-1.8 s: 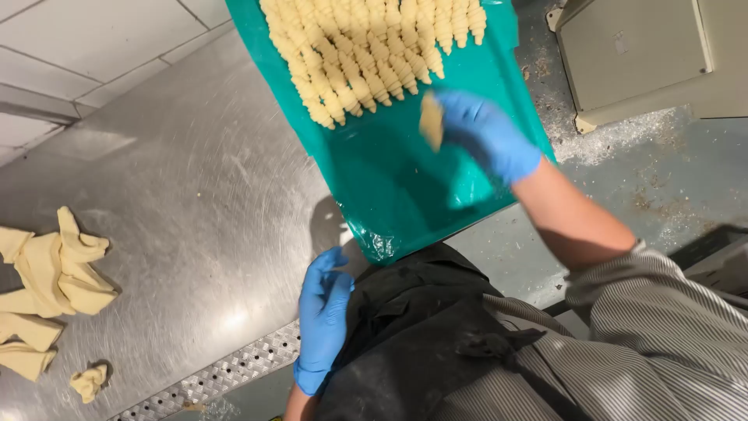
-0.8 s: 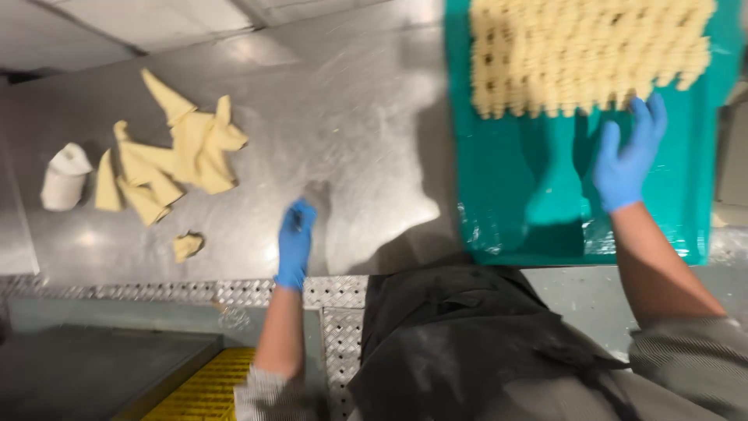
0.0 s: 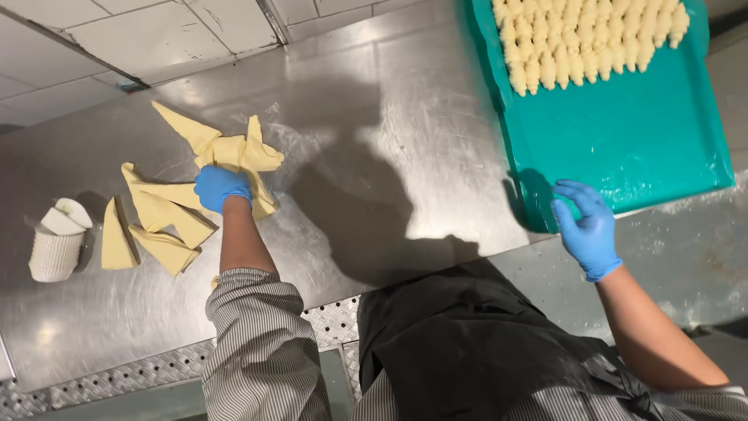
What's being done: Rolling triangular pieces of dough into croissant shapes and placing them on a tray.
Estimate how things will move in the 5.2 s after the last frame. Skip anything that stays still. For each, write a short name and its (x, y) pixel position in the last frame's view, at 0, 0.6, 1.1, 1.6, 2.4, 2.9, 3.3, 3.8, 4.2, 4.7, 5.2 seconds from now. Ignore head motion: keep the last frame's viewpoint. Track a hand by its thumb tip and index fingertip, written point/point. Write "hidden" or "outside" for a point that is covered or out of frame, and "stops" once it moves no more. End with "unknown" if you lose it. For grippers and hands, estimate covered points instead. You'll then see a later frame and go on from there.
triangular croissant dough piece: (224, 167) (422, 223) (429, 222) (452, 224) (461, 219) (452, 182) (448, 170) (449, 157) (449, 159) (451, 171) (450, 173)
triangular croissant dough piece: hidden hidden hidden (387, 228) (327, 195) stops
left hand: (239, 173)/(217, 174) (402, 230)/(387, 202) (430, 252)/(408, 213) (365, 232)/(358, 214) (461, 216)/(473, 219) (471, 248)/(471, 214) (476, 246)/(475, 207) (481, 245)/(478, 206) (473, 238)/(475, 206) (452, 223)/(451, 218) (452, 234)/(454, 207)
right hand: (555, 200)/(556, 190) (451, 213)/(435, 197) (454, 238)/(446, 218) (470, 225)/(466, 215) (476, 191)/(458, 206) (446, 193)/(439, 185) (440, 162)/(437, 158) (432, 107)/(434, 105) (454, 103)/(452, 95) (476, 217)/(469, 211) (465, 227)/(463, 201)

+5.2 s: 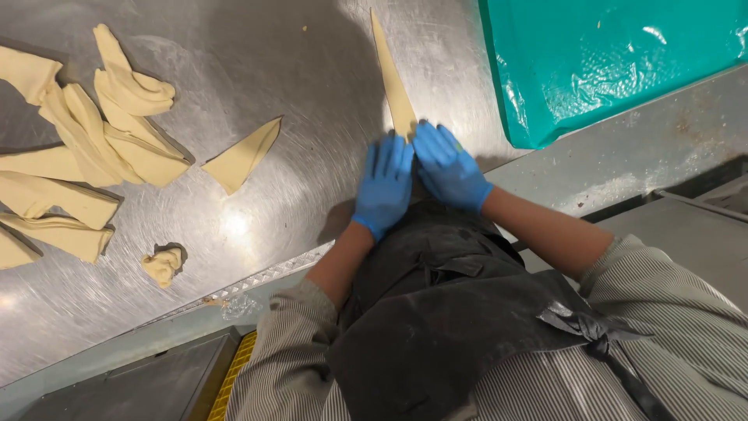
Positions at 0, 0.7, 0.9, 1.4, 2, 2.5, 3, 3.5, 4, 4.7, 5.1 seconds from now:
triangular croissant dough piece: (399, 103) (395, 104) (396, 97) (402, 173) (464, 230) (598, 187) (671, 170) (649, 176) (659, 174) (666, 169) (669, 132)
left hand: (407, 176)/(406, 146) (364, 197)/(343, 169) (363, 199)/(345, 169) (383, 179)/(365, 145) (410, 233)/(415, 211) (501, 203)/(503, 179) (534, 186)/(534, 169) (552, 186)/(551, 170) (558, 186)/(556, 172) (565, 170)/(551, 137) (597, 158)/(614, 123)
right hand: (420, 169)/(415, 139) (402, 168)/(400, 129) (401, 161)/(396, 127) (417, 151)/(397, 142) (487, 215)/(458, 186) (590, 190)/(544, 163) (654, 176)/(596, 152) (629, 187)/(577, 161) (641, 179)/(588, 147) (631, 168)/(596, 152) (628, 154)/(595, 132)

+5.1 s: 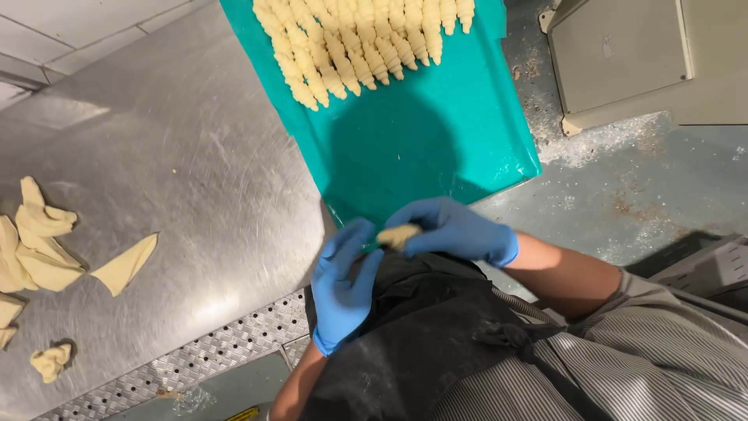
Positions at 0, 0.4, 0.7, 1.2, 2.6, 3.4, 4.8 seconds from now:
triangular croissant dough piece: (399, 236) (467, 35) (437, 40) (457, 41) stops
triangular croissant dough piece: (124, 265) (124, 265) (124, 265) (141, 275) (173, 290) (263, 238) (259, 222)
triangular croissant dough piece: hidden hidden hidden hidden (278, 175) (290, 164) (290, 164)
left hand: (373, 255)/(367, 230) (338, 251)/(317, 218) (324, 258)/(313, 235) (144, 297)/(119, 291) (198, 288)/(205, 271) (327, 284)/(316, 248) (299, 262)/(294, 256)
right hand: (406, 247)/(388, 230) (465, 35)/(466, 27) (450, 30)/(470, 6) (410, 112)/(413, 92) (270, 201)/(275, 191) (278, 239)/(279, 233) (314, 252)/(304, 247)

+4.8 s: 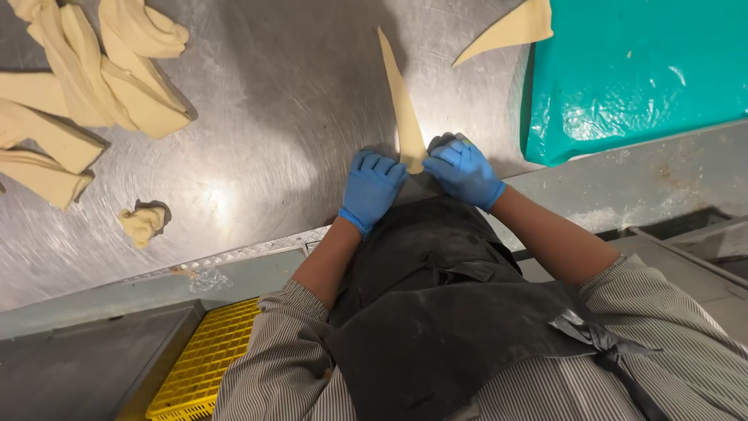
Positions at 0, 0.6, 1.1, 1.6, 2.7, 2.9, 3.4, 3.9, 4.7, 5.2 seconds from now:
triangular croissant dough piece: (406, 117) (399, 107) (395, 113) (384, 111) (515, 249) (556, 235) (635, 221) (649, 219) (678, 206) (673, 184)
left hand: (405, 176)/(402, 169) (408, 184)/(404, 150) (395, 167)/(383, 130) (358, 196)/(333, 165) (440, 248)/(447, 227) (489, 239)/(498, 215) (535, 224)/(542, 203) (589, 221)/(589, 205) (608, 212)/(617, 198) (604, 186)/(613, 149)
right hand: (431, 170)/(426, 162) (412, 184)/(411, 149) (411, 182)/(406, 147) (398, 148)/(381, 127) (515, 246)/(496, 206) (551, 233)/(530, 192) (626, 220)/(587, 184) (638, 213)/(596, 181) (660, 188)/(624, 165) (659, 174)/(625, 154)

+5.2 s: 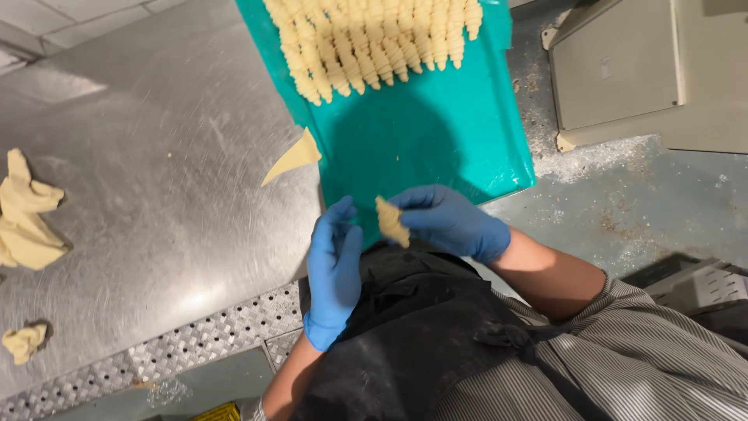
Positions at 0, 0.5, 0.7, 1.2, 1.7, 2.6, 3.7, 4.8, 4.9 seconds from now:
triangular croissant dough piece: (392, 222) (478, 38) (465, 37) (475, 41) stops
triangular croissant dough piece: (297, 156) (297, 156) (297, 156) (293, 161) (279, 181) (259, 199) (265, 178) (257, 182) (262, 188)
left hand: (358, 233)/(351, 203) (338, 221)/(334, 197) (331, 225)/(328, 201) (320, 250)/(310, 224) (275, 270)/(266, 248) (291, 257)/(277, 227) (305, 260)/(291, 220) (280, 240)/(268, 212) (281, 246)/(268, 221)
right hand: (406, 215)/(387, 203) (482, 35)/(483, 21) (460, 50)/(481, 16) (322, 147)/(306, 143) (294, 189)/(293, 176) (256, 211)/(259, 204) (241, 124)/(251, 123) (278, 241)/(266, 215) (286, 246)/(274, 221)

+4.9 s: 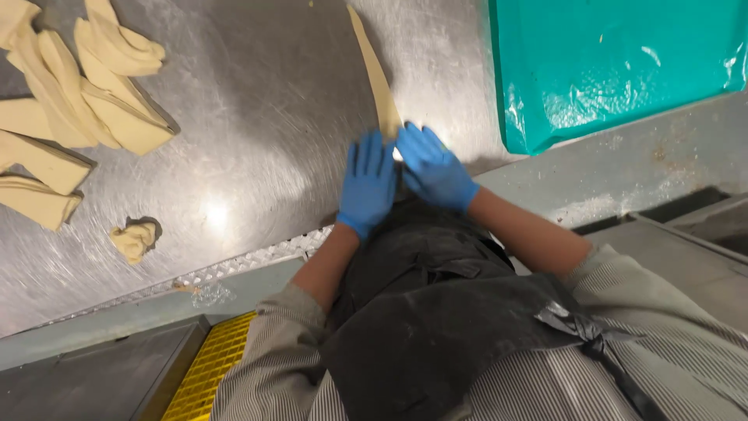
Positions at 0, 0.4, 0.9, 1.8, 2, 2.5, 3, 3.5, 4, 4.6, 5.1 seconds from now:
triangular croissant dough piece: (383, 99) (381, 107) (375, 99) (461, 225) (488, 227) (571, 203) (664, 182) (670, 179) (660, 175) (650, 167) (655, 166)
left hand: (395, 171)/(387, 141) (381, 169)/(361, 134) (357, 186)/(328, 153) (412, 242)/(416, 220) (427, 237)/(430, 221) (527, 211)/(530, 195) (604, 189)/(606, 174) (627, 190)/(629, 173) (601, 183)/(596, 167) (619, 175)/(618, 165) (619, 174)/(628, 160)
right hand: (406, 173)/(398, 142) (395, 177)/(384, 146) (382, 125)/(371, 108) (483, 241)/(459, 196) (510, 229)/(492, 192) (592, 212)/(571, 173) (688, 193)/(649, 157) (698, 188)/(653, 157) (689, 183)/(646, 150) (666, 176)/(632, 147) (674, 170)/(646, 142)

